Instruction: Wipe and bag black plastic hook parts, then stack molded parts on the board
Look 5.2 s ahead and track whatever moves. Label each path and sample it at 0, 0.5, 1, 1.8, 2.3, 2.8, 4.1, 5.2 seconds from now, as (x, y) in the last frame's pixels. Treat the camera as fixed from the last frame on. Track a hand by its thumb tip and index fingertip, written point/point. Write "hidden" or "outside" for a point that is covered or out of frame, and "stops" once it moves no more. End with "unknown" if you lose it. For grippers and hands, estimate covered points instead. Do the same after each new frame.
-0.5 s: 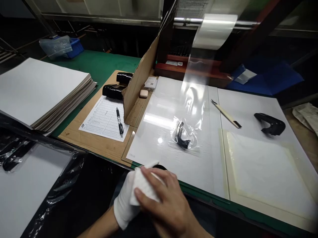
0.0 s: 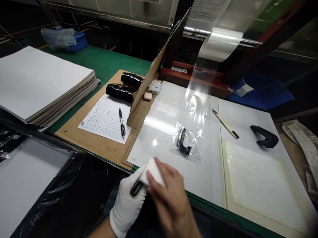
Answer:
black plastic hook part: (138, 187) (134, 181) (162, 177) hidden outside (238, 232) (193, 135) (192, 140)
black plastic hook part: (182, 143) (182, 143) (182, 143) (182, 143) (182, 143) (182, 143) (178, 153) (177, 158)
white wiping pad: (153, 173) (151, 127) (158, 123) stops
clear plastic film piece: (192, 128) (192, 128) (192, 128) (192, 128) (192, 128) (192, 128) (191, 143) (195, 145)
left hand: (151, 179)/(153, 169) (139, 182)/(139, 164) (172, 165)/(175, 169) unknown
right hand: (156, 181)/(148, 166) (148, 130)/(148, 122) (212, 228)/(210, 222) (256, 217)/(249, 210) (275, 233)/(268, 225) outside (198, 165)/(197, 169) (228, 128)/(225, 124)

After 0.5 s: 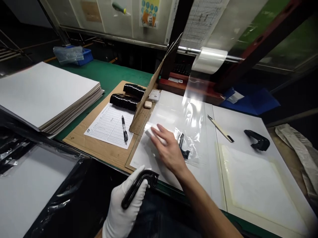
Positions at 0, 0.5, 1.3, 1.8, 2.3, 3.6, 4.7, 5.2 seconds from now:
black plastic hook part: (139, 183) (165, 179) hidden outside (238, 232) (192, 141) (191, 145) (187, 144)
black plastic hook part: (182, 148) (182, 148) (182, 148) (182, 148) (182, 148) (179, 158) (178, 163) (178, 163)
white wiping pad: (153, 133) (159, 129) stops
clear plastic film piece: (191, 134) (191, 134) (191, 134) (191, 134) (191, 134) (189, 148) (194, 150) (194, 147)
cream-handled craft knife: (221, 129) (221, 129) (221, 129) (221, 129) (221, 129) (221, 129) (221, 129) (235, 122)
left hand: (143, 185)/(143, 167) (173, 168)/(177, 172) unknown
right hand: (151, 136)/(150, 128) (216, 236)/(213, 229) (261, 226)/(254, 219) outside/(273, 234) outside (198, 170)/(197, 173) (224, 134)/(221, 130) (231, 124)/(227, 122)

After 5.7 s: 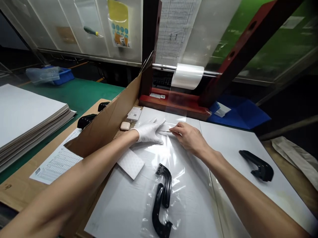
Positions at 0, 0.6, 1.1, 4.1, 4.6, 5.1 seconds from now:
cream-handled craft knife: (175, 132) (218, 150) (218, 150) (218, 150) (207, 146) (211, 150)
left hand: (164, 135)/(165, 125) (167, 132)/(167, 125) (176, 130)/(176, 125) unknown
right hand: (174, 131)/(168, 131) (183, 137)/(183, 142) (175, 146)/(178, 149) (127, 234)/(118, 216) (214, 158)/(220, 156) (213, 152)/(217, 150)

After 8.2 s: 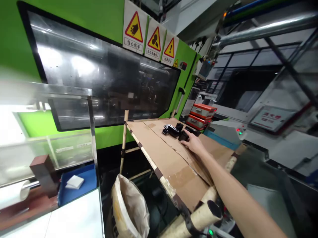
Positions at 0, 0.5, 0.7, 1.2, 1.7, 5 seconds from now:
stack of black molded parts: (183, 136) (168, 182) outside outside outside outside
right hand: (181, 139)/(183, 133) (164, 226)/(169, 182) unknown

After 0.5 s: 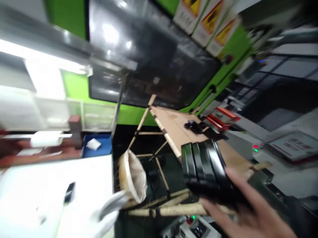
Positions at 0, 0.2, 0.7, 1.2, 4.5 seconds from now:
stack of black molded parts: (209, 171) (146, 200) outside outside (74, 192)

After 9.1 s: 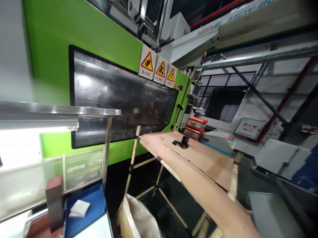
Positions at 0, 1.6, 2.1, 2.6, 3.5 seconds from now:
black molded hook piece: hidden (187, 137) (155, 180) outside hidden

